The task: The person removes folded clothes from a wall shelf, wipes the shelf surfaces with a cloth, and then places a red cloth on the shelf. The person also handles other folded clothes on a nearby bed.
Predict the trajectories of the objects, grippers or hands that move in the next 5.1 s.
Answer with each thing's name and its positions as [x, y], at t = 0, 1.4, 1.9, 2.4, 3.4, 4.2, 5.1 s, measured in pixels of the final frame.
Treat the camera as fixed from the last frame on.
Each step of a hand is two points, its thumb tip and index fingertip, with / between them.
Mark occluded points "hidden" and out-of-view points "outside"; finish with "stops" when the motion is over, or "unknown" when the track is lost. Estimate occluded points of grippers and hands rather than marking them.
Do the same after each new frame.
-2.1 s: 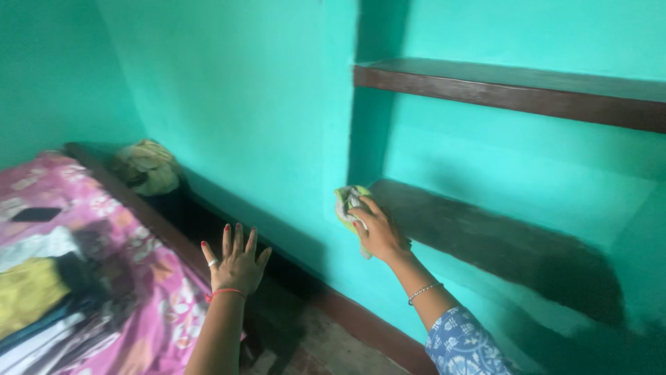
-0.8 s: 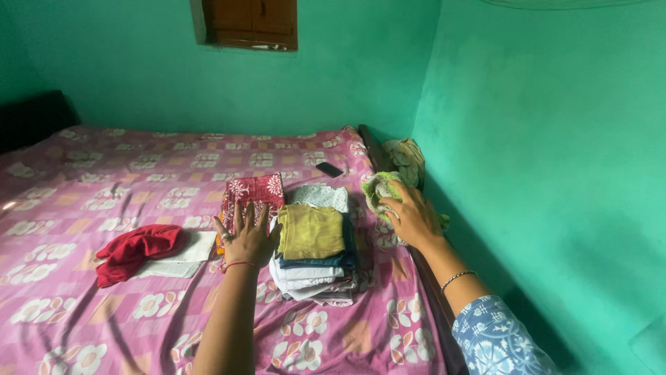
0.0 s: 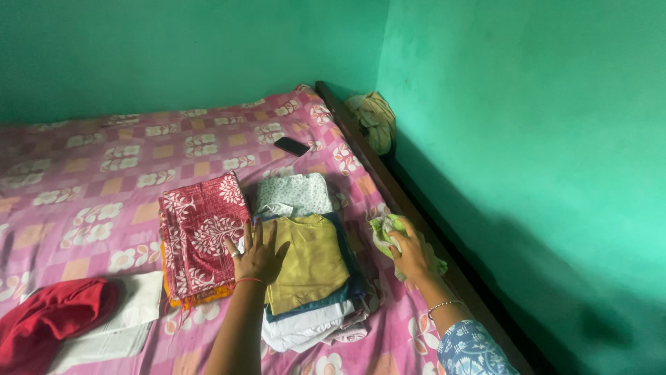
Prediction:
green and white wiping rag: [393, 237] [385, 275] stops
plain red cloth: [52, 318] [52, 318] [52, 318] [120, 292] [160, 311] [133, 234] [335, 240]
left hand: [287, 244]/[274, 221] [204, 238]/[191, 220] [111, 264]/[100, 247] [92, 298]/[81, 285] [126, 304]/[125, 299] [58, 229]/[56, 220] [189, 192]/[189, 164]
right hand: [390, 250]/[389, 236] [286, 213]/[282, 195] [180, 237]/[175, 218] [146, 279]/[143, 262] [160, 297]/[171, 291] [102, 223]/[119, 202] [576, 292]/[598, 248]

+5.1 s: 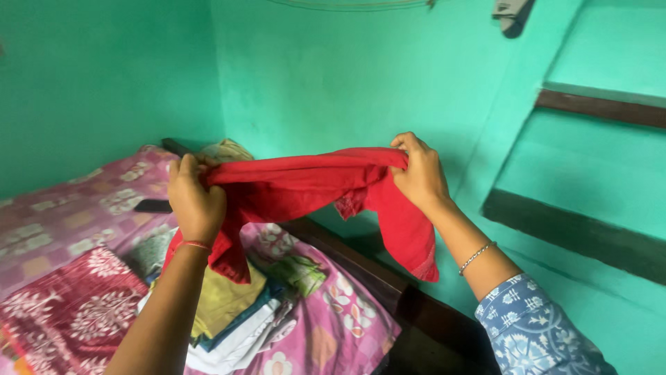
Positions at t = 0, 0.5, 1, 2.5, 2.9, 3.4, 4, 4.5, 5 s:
plain red cloth: [307, 185] [437, 204] [552, 222] outside outside outside outside outside outside
left hand: [207, 187]/[209, 167] [369, 178]/[370, 168] [494, 216]/[467, 184] [642, 167]/[646, 165] outside [573, 155]/[562, 151] outside outside [648, 195]/[644, 200]
right hand: [396, 160]/[395, 143] [556, 197]/[551, 174] outside outside outside outside outside outside outside

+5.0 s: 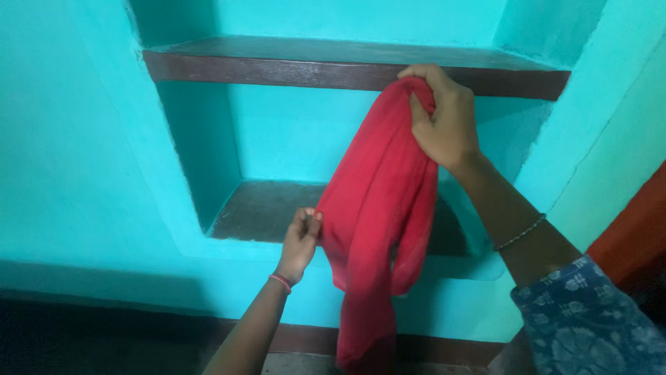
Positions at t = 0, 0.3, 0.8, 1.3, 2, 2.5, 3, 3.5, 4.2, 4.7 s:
plain red cloth: [377, 203] [360, 245] [338, 231] [326, 227] [337, 243] [336, 233] [338, 243] [340, 240] [344, 231] [339, 228]
left hand: [319, 211]/[321, 216] [299, 231]/[280, 216] [229, 245]/[231, 238] [197, 221]/[200, 209] [246, 209]/[244, 198] [277, 225]/[274, 214] [268, 215]/[261, 206] [255, 202]/[254, 194] [266, 198]/[261, 187] [281, 194]/[266, 184]
right hand: [415, 94]/[407, 74] [408, 156]/[407, 159] [414, 162]/[411, 157] [423, 175]/[434, 174] [422, 195]/[424, 194] [358, 224]/[363, 210] [369, 218]/[377, 204] [382, 206]/[386, 203] [369, 204]/[377, 189] [358, 213]/[368, 195]

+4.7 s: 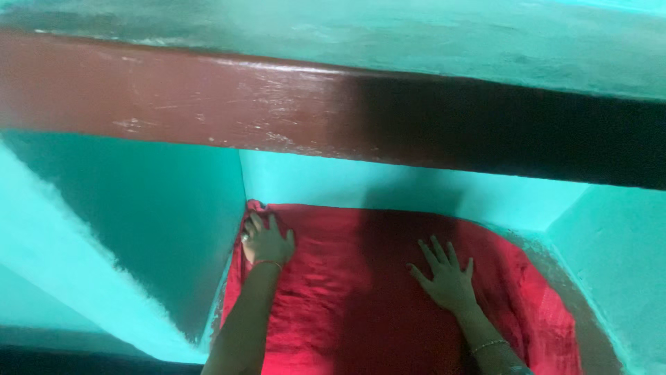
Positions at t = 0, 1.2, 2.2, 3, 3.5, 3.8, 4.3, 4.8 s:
plain red cloth: [380, 297] [378, 287] [364, 283] [372, 286] [374, 275] [375, 273] [371, 271] [372, 282]
left hand: [292, 231]/[268, 211] [263, 315]/[262, 301] [442, 349]/[411, 297] [443, 291]/[433, 271] [448, 290]/[440, 273] [449, 287]/[442, 273] [494, 302]/[467, 269] [498, 325]/[478, 307]
right hand: [410, 271]/[424, 241] [329, 337]/[326, 300] [517, 300]/[524, 288] [525, 257]/[526, 225] [456, 248]/[459, 226] [465, 244]/[474, 228] [472, 229]/[490, 211] [499, 312]/[516, 287]

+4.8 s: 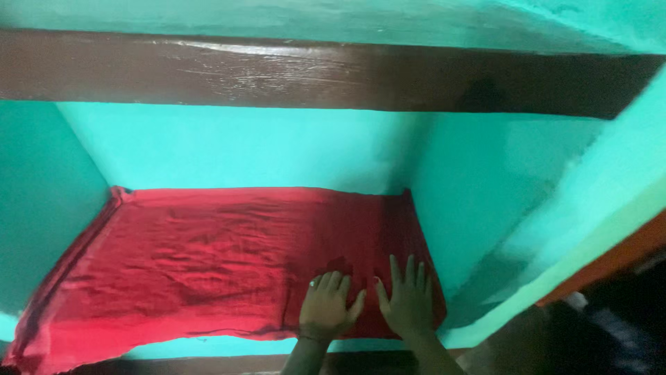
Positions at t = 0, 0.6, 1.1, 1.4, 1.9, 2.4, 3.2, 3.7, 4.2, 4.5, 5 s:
plain red cloth: [245, 266] [237, 272] [221, 265] [222, 264] [254, 266] [259, 265] [262, 267] [245, 268] [241, 269] [245, 267] [254, 261]
left hand: [363, 293]/[348, 278] [335, 317]/[334, 301] [307, 301]/[306, 294] [305, 300]/[309, 286] [288, 331]/[289, 303] [251, 322]/[253, 305] [237, 325]/[247, 305] [148, 330]/[148, 308] [137, 320]/[136, 301] [113, 305]/[119, 289] [85, 301]/[87, 285]
right hand: [378, 282]/[398, 256] [387, 310]/[400, 266] [409, 290]/[404, 285] [408, 292]/[404, 282] [389, 317]/[391, 285] [322, 306]/[320, 294] [322, 324]/[320, 303] [226, 328]/[227, 300] [222, 312]/[225, 300] [223, 314]/[219, 300] [238, 317]/[217, 305]

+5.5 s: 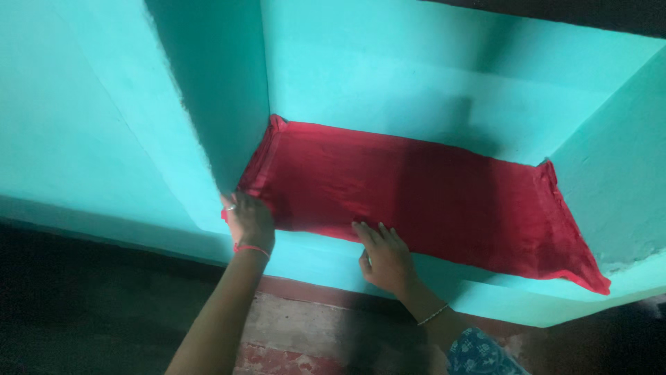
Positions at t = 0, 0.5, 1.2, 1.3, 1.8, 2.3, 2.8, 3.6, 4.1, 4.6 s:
left hand: [258, 213]/[248, 201] [329, 229]/[308, 201] [323, 224]/[297, 200] [320, 225]/[296, 201] [316, 234]/[290, 207] outside/[57, 354] outside unknown
right hand: [362, 253]/[358, 222] [380, 267]/[387, 236] [513, 275]/[527, 255] [515, 267]/[539, 252] [436, 240]/[452, 207] [256, 304]/[260, 244] outside unknown

